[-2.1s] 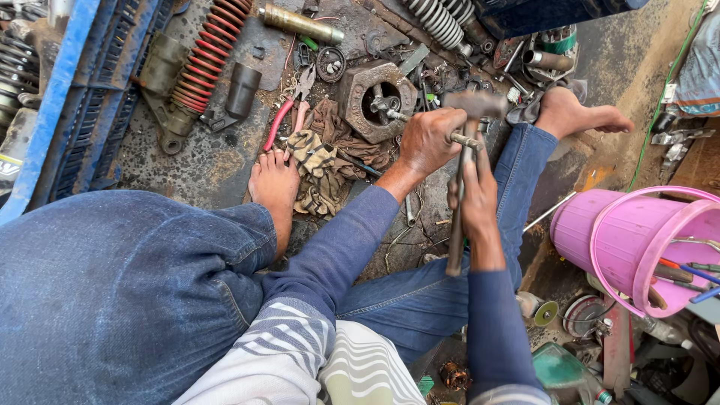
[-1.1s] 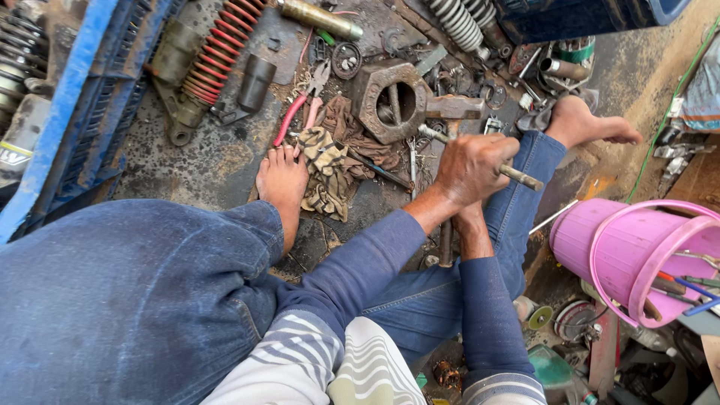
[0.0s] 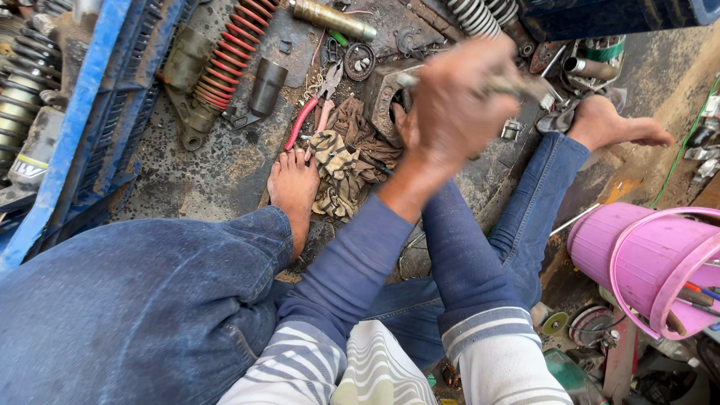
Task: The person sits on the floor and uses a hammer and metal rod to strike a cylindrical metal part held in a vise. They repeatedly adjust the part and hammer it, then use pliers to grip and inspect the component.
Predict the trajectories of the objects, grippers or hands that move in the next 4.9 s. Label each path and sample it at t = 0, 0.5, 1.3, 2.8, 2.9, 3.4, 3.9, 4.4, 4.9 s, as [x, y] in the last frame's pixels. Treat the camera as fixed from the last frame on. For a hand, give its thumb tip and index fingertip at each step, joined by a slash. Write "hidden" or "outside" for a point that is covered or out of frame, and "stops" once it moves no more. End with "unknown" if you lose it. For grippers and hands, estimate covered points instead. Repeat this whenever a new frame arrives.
long metal rod: [472, 84] [412, 38] [411, 37] [404, 41] hidden hidden hidden hidden hidden
left hand: [522, 64]/[503, 84] outside/[417, 40] outside/[422, 41] [426, 12]/[413, 49] unknown

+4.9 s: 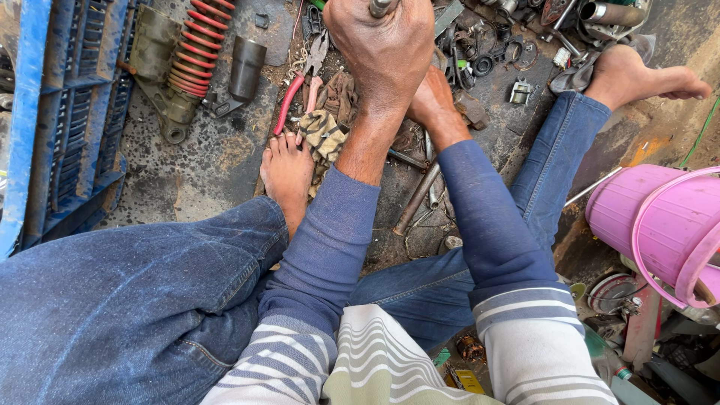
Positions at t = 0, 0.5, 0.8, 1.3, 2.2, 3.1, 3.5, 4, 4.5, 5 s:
long metal rod: hidden hidden [381, 10] [377, 9] [376, 15] hidden hidden hidden [428, 56] [432, 71]
small metal eyelet part with bushing: hidden hidden hidden hidden hidden [416, 102] [424, 92] [429, 100] [435, 107] [440, 115]
right hand: [384, 83]/[396, 73] [377, 90]/[386, 71] [377, 95]/[386, 65] [397, 89]/[397, 66] [413, 103]/[411, 81] [412, 110]/[421, 87] [418, 104]/[425, 78] [411, 105]/[422, 80] [421, 104]/[427, 85] [410, 103]/[432, 82]

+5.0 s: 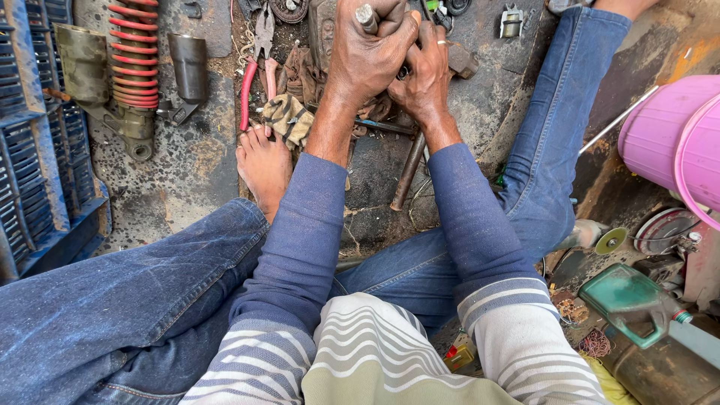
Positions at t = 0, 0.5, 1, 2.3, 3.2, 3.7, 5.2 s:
rusty hammer: [424, 135] [424, 135] [424, 135] [414, 141] [531, 195] [539, 222] [474, 215]
long metal rod: [371, 25] [371, 34] [411, 54] [438, 69] [433, 67] [426, 69] [419, 52]
small metal eyelet part with bushing: [403, 72] [430, 71] hidden [285, 118] stops
left hand: [414, 10]/[377, 40] [414, 21]/[375, 47] [441, 37]/[418, 59] [460, 72]/[453, 70] [447, 62]/[442, 70] [443, 68]/[435, 71] [455, 74]/[466, 61]
right hand: [375, 65]/[393, 36] [379, 64]/[393, 38] [393, 49]/[403, 37] [410, 107]/[432, 101] [511, 206]/[575, 152] [523, 225]/[572, 179] [473, 195]/[491, 148]

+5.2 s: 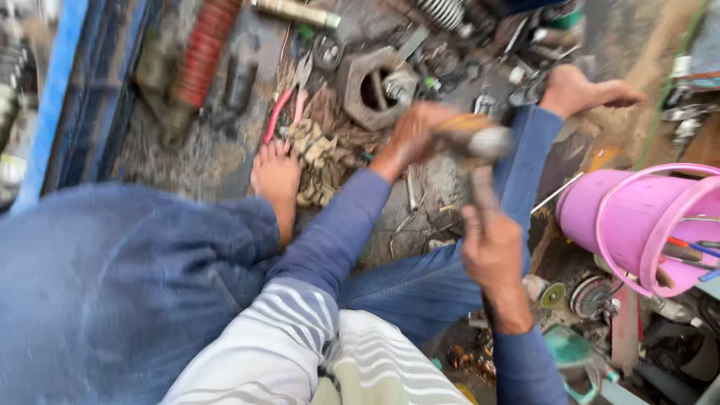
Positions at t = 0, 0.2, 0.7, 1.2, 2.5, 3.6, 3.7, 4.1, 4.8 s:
rusty hammer: [481, 194] [498, 210] [455, 167] [452, 142] [452, 142] [452, 142] [452, 142] [452, 142] [442, 166]
long metal rod: [428, 115] [418, 119] [374, 67] [359, 32] [388, 56] [406, 87] [419, 101] [440, 124] [437, 122]
small metal eyelet part with bushing: [395, 87] hidden hidden hidden [413, 90] hidden hidden [396, 91] [383, 80]
left hand: [453, 133]/[462, 124] [449, 130]/[429, 131] [397, 46]/[385, 67] [381, 3]/[362, 32] [416, 52]/[397, 64] [431, 85]/[414, 93] [438, 97]/[423, 103] [455, 131]/[460, 124] [464, 121]/[454, 122]
right hand: [468, 216]/[483, 179] [494, 241]/[519, 200] [438, 159]/[436, 160] [433, 66]/[434, 50] [393, 122]/[400, 91] [402, 106]/[409, 96] [398, 107]/[409, 105] [403, 111]/[403, 97] [396, 112]/[402, 90]

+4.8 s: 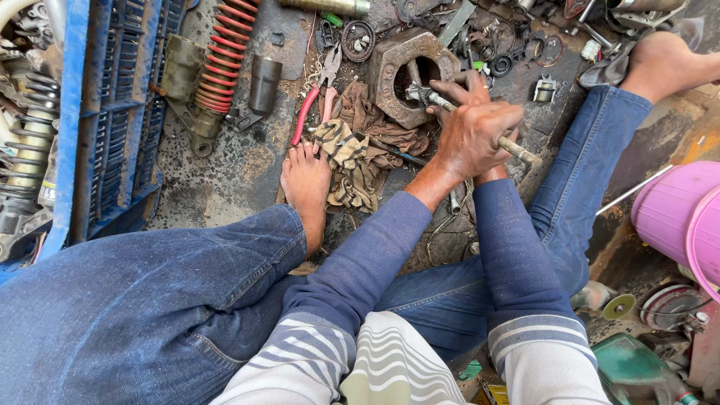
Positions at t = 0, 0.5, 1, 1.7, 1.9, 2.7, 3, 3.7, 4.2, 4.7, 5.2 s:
rusty hammer: [484, 175] [477, 182] [502, 192] [567, 232] [581, 225] [700, 317] [547, 251] [581, 246] [509, 207] [482, 200] [498, 201]
long metal rod: [481, 127] [483, 126] [479, 125] [474, 122] [475, 121] [472, 117] [468, 126] [467, 116] [491, 105] [385, 87] [383, 87]
left hand: [516, 127]/[503, 129] [513, 129]/[498, 128] [513, 126]/[501, 128] [504, 115]/[485, 125] [505, 115]/[485, 124] [496, 114]/[478, 120] [491, 107]/[477, 120] [491, 114]/[475, 128] [526, 97]/[513, 105] [431, 98]/[419, 63] [408, 88]/[417, 64]
right hand: [433, 112]/[441, 86] [458, 149]/[478, 146] [492, 163]/[493, 162] [559, 247]/[568, 215] [576, 245]/[573, 214] [668, 320]/[610, 288] [554, 254]/[544, 232] [586, 263]/[563, 236] [535, 178]/[500, 178] [489, 170]/[474, 173] [493, 159]/[478, 164]

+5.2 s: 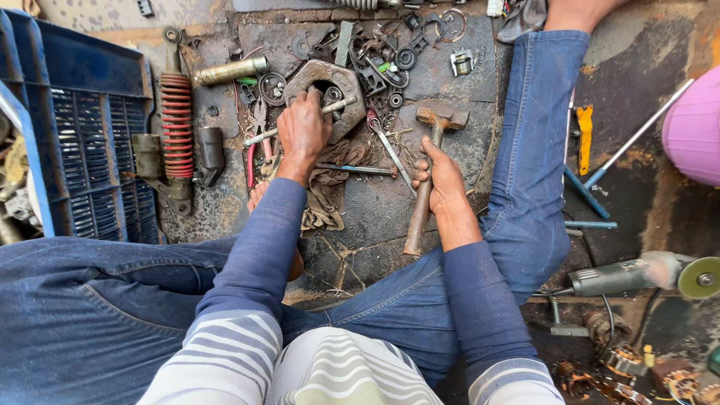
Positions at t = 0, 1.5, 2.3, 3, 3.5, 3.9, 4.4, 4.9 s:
long metal rod: [300, 121] [287, 118] [298, 126] [296, 124] [299, 124] [302, 119] [296, 116] [296, 87]
left hand: [323, 114]/[319, 94] [318, 96]/[315, 103] [334, 117]/[313, 96] [330, 116]/[318, 101] [333, 120]/[323, 97] [338, 118]/[328, 96] [338, 123]/[320, 87] [319, 92]/[302, 89]

